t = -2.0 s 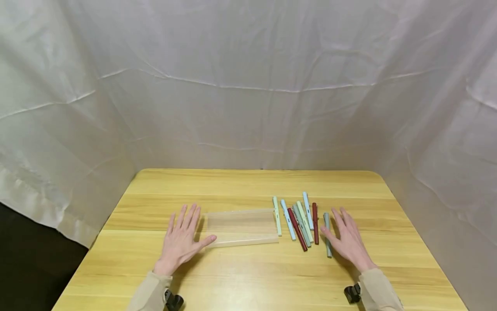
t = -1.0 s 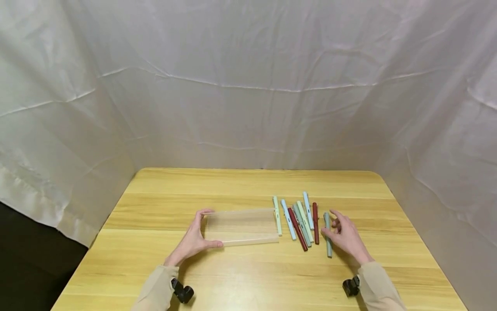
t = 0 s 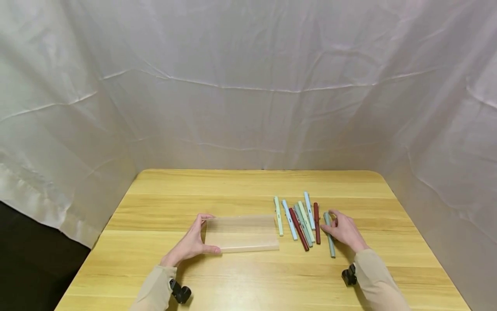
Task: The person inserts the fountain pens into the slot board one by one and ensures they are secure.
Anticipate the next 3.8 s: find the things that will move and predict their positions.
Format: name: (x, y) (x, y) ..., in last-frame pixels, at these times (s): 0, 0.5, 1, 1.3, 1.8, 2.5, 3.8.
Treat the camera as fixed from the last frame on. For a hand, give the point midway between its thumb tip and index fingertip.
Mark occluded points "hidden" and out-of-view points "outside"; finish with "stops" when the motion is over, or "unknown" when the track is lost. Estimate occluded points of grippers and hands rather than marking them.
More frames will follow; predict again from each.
grey-green fountain pen: (330, 235) (329, 235) (328, 235) (325, 234) (313, 229) (295, 223) (277, 218)
right hand: (327, 219) (327, 219) (326, 217) (324, 215) (313, 212) (297, 207) (276, 203)

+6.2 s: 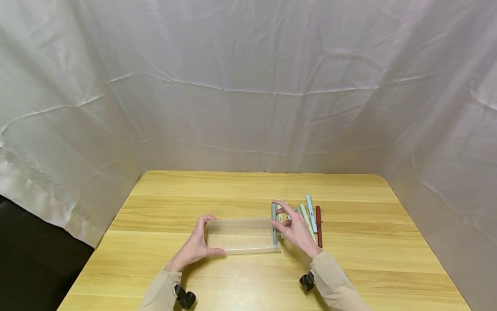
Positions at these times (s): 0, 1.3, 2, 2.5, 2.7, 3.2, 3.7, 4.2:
right hand: (274, 211) (282, 214) (304, 219) (317, 219) (321, 218) stops

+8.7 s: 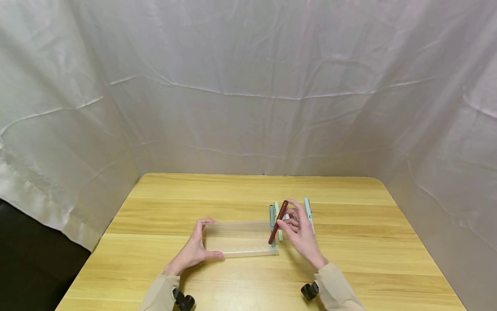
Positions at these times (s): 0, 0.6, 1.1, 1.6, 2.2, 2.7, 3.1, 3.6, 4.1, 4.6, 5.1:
dark red fountain pen: (278, 222) (271, 225) (269, 227) stops
right hand: (283, 211) (275, 215) (270, 218) (268, 219) (265, 221) (265, 217) (264, 216) (265, 216) (272, 217) (295, 214) (309, 212)

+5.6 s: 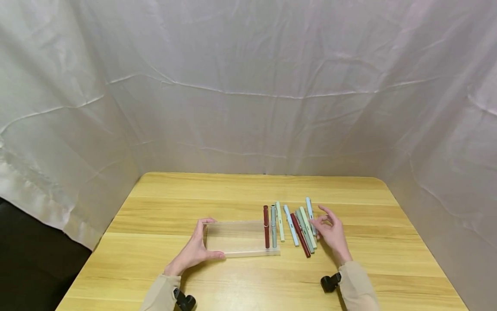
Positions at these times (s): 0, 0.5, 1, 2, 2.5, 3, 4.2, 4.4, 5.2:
light blue fountain pen: (311, 216) (312, 216) (313, 217) (316, 232) (317, 234) (317, 234) (320, 230) (320, 228) (318, 224)

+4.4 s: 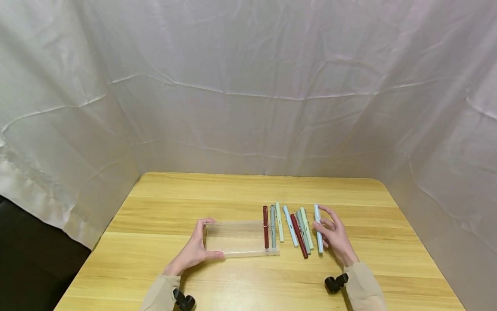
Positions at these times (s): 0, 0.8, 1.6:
light blue fountain pen: (319, 228) (318, 224) (304, 221)
right hand: (318, 214) (319, 211) (310, 204)

